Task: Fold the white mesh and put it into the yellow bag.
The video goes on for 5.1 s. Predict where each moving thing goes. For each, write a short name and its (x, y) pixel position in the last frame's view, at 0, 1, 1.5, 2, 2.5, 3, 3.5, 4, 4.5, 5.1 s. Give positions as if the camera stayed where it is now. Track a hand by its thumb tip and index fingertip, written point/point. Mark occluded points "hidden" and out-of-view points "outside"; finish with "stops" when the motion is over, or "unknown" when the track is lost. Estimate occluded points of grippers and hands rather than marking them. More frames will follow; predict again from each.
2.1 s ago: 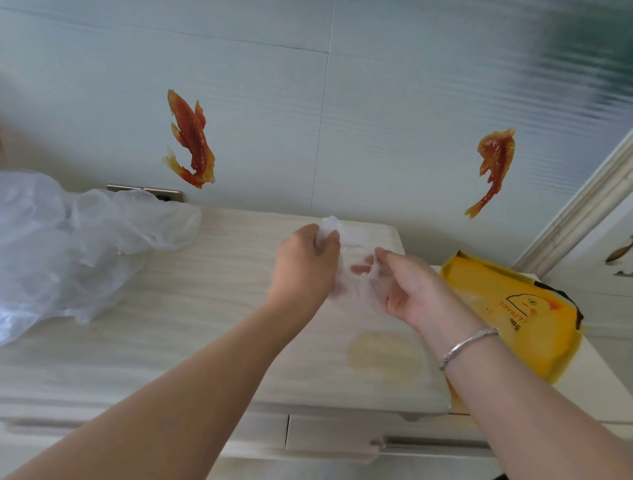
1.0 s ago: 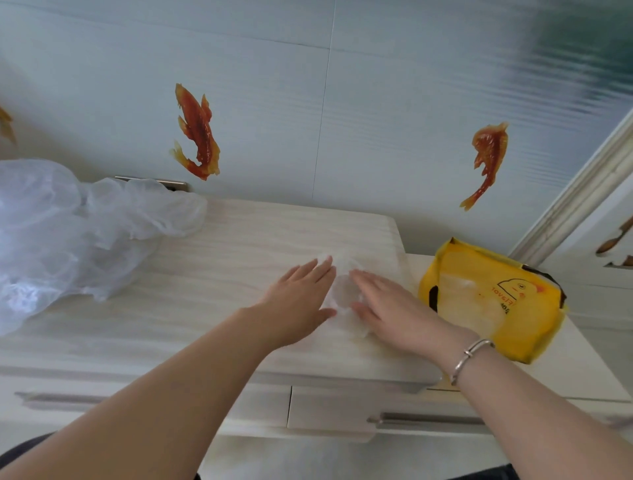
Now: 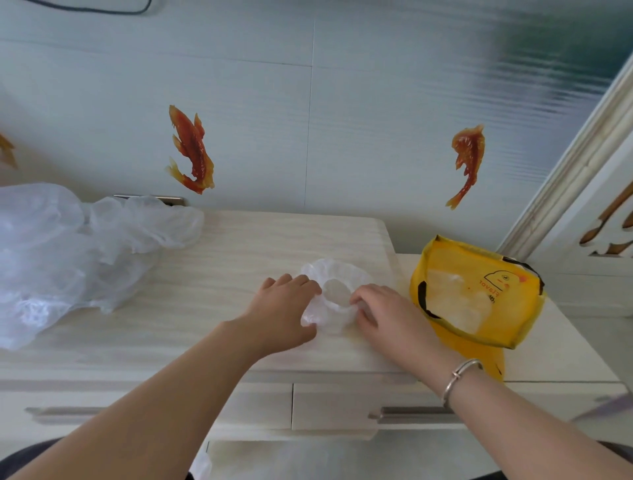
translucent white plastic cover: (335, 293) (337, 293) (334, 296) (329, 296) (336, 320) (338, 305) (341, 301) (332, 301) stops
left hand: (320, 317)/(325, 285) (300, 279)/(312, 266) (337, 299)/(339, 281) (309, 282)/(294, 275) (328, 298)/(319, 301) (306, 322)/(329, 288) (339, 330)/(329, 312) (324, 309)/(306, 326) (322, 313)/(310, 305) (317, 303)/(324, 302)
right hand: (357, 305)/(351, 301) (373, 275)/(376, 271) (341, 293)/(338, 268) (351, 279)/(350, 255) (344, 334)/(338, 288) (353, 328)/(330, 321) (346, 316)/(347, 315) (344, 300)/(358, 325) (343, 300)/(349, 293) (341, 319)/(334, 302)

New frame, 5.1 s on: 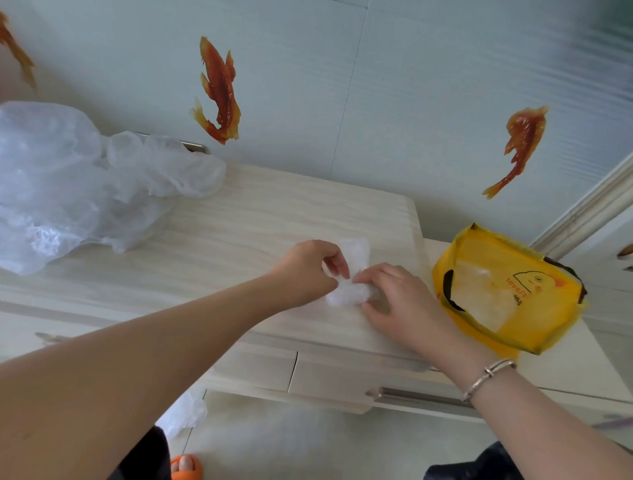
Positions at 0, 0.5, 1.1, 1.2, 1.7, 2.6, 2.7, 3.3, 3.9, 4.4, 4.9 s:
translucent white plastic cover: (349, 274) (354, 271) (357, 271) (356, 271) (374, 251) (496, 285) (483, 289) hidden hidden hidden hidden
left hand: (337, 275)/(345, 276) (341, 253)/(329, 270) (350, 274)/(343, 263) (352, 277)/(342, 262) (368, 226)/(356, 244) (467, 254)/(466, 270) (474, 259)/(472, 277) (441, 252)/(443, 265) (261, 229)/(269, 237) (160, 244)/(154, 247) (162, 234)/(152, 242)
right hand: (360, 296)/(354, 278) (371, 262)/(373, 270) (368, 254)/(372, 264) (363, 255)/(374, 272) (381, 241)/(392, 250) (513, 286)/(502, 278) (503, 297)/(496, 285) (512, 284)/(503, 263) (320, 249)/(309, 235) (231, 246)/(219, 242) (234, 240)/(224, 234)

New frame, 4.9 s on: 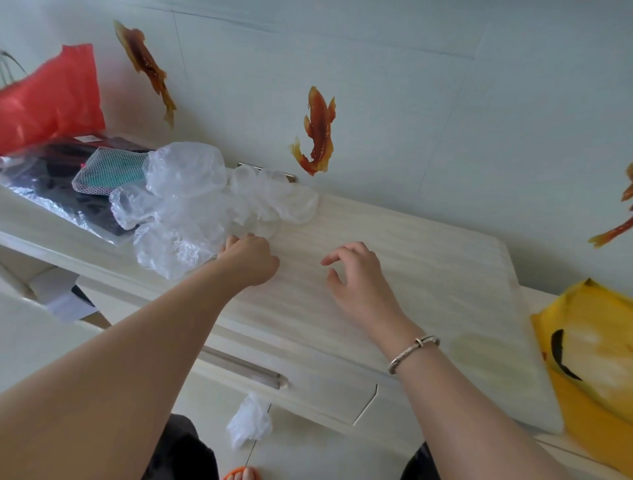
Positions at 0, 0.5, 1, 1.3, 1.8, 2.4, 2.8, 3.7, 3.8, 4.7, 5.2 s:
translucent white plastic cover: hidden (331, 201) (330, 197) (332, 192) (388, 218) (497, 313) (516, 302) (532, 310) (541, 309) (549, 300) (524, 292)
pile of translucent plastic covers: (201, 206) (246, 216) (253, 233) stops
left hand: (267, 256)/(256, 261) (316, 234)/(327, 233) (306, 238)/(324, 228) (299, 227)/(321, 219) (345, 206)/(339, 187) (445, 230)/(440, 240) (467, 205)/(454, 244) (473, 240)/(475, 253) (473, 238)/(476, 254) (467, 234)/(459, 254) (444, 235)/(450, 255)
right hand: (334, 268)/(324, 261) (340, 256)/(346, 245) (352, 230)/(344, 230) (343, 207)/(333, 222) (396, 201)/(382, 191) (516, 273)/(507, 269) (535, 270)/(511, 282) (538, 284)/(518, 288) (547, 280)/(525, 285) (582, 261)/(573, 288) (548, 283)/(540, 274)

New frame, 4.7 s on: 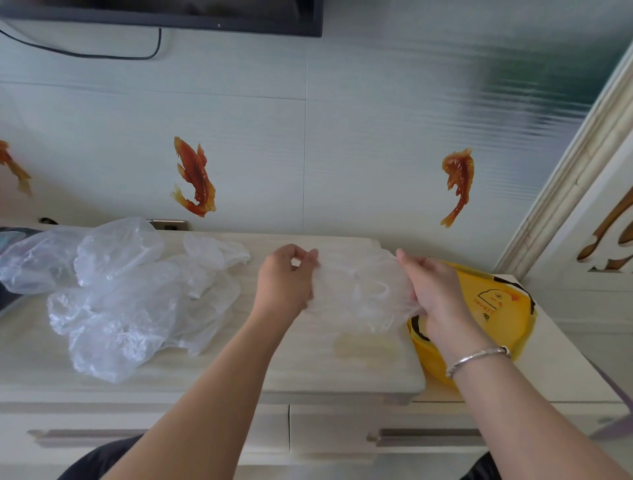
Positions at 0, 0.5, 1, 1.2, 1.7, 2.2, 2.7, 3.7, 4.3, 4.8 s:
translucent white plastic cover: (360, 289) (349, 287) (341, 240) (336, 278) (322, 311) (326, 317) (322, 320) (326, 311) (338, 309) (321, 311)
left hand: (311, 248)/(311, 266) (297, 253)/(307, 268) (302, 243)/(303, 246) (297, 282)/(305, 281) (326, 322)/(315, 282) (324, 325)/(308, 279) (281, 318)/(313, 299) (289, 306)/(281, 329) (307, 318)/(331, 300) (321, 315)/(323, 285)
right hand: (398, 249)/(397, 271) (383, 271)/(379, 265) (380, 259)/(378, 258) (390, 295)/(374, 301) (331, 314)/(328, 283) (341, 314)/(343, 281) (343, 366)/(328, 348) (364, 309)/(363, 325) (355, 288)/(365, 301) (326, 305)/(326, 285)

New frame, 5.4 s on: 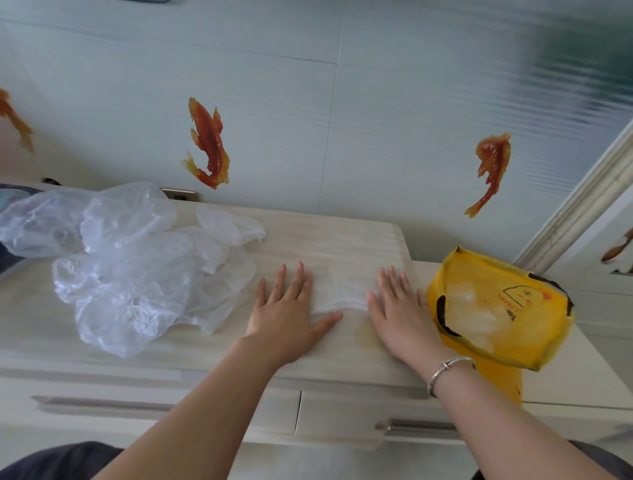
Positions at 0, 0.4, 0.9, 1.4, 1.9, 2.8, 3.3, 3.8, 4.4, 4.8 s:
translucent white plastic cover: (341, 294) (361, 304) (345, 289) (346, 294) (339, 287) (348, 291) (345, 290) (342, 289) (347, 305) (341, 316)
left hand: (335, 304)/(309, 263) (339, 307)/(352, 291) (347, 318)/(350, 281) (345, 318)/(352, 319) (330, 291)/(322, 277) (331, 285)/(321, 252) (303, 309)/(322, 297) (327, 294)/(331, 304) (325, 296)/(332, 293) (332, 288)/(330, 305)
right hand: (372, 288)/(381, 262) (396, 323)/(374, 293) (384, 320)/(373, 314) (365, 325)/(364, 320) (355, 295)/(366, 312) (387, 289)/(386, 276) (350, 262)/(363, 276) (335, 268)/(342, 264) (350, 291)/(345, 292) (346, 316)/(337, 315)

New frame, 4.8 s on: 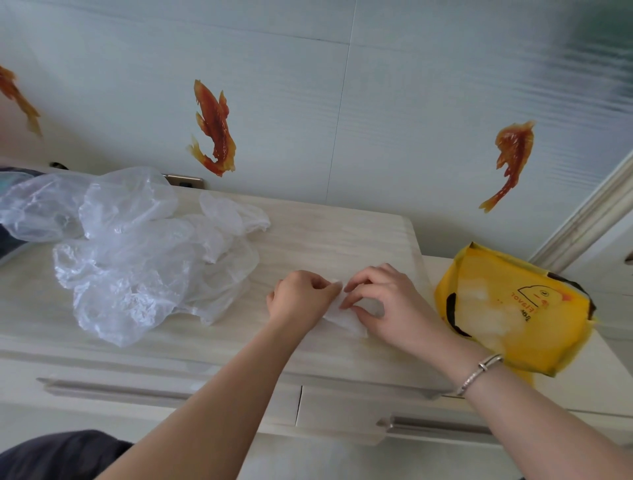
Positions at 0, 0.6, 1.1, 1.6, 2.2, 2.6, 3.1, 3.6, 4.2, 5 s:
translucent white plastic cover: (345, 311) (336, 308) (336, 317) (336, 318) (341, 313) (372, 293) (495, 276) hidden hidden hidden
left hand: (337, 282)/(334, 299) (325, 310)/(321, 291) (327, 315)/(340, 275) (323, 320)/(339, 276) (324, 339)/(344, 316) (359, 283)/(359, 271) (456, 280)/(449, 274) (458, 293)/(469, 298) (410, 276)/(423, 269) (184, 276)/(207, 261)
right hand: (351, 311)/(341, 310) (348, 297)/(342, 264) (343, 310)/(343, 271) (345, 302)/(347, 267) (361, 330)/(339, 297) (389, 291)/(387, 293) (503, 281)/(509, 259) (474, 320)/(472, 308) (501, 292)/(498, 275) (256, 287)/(233, 280)

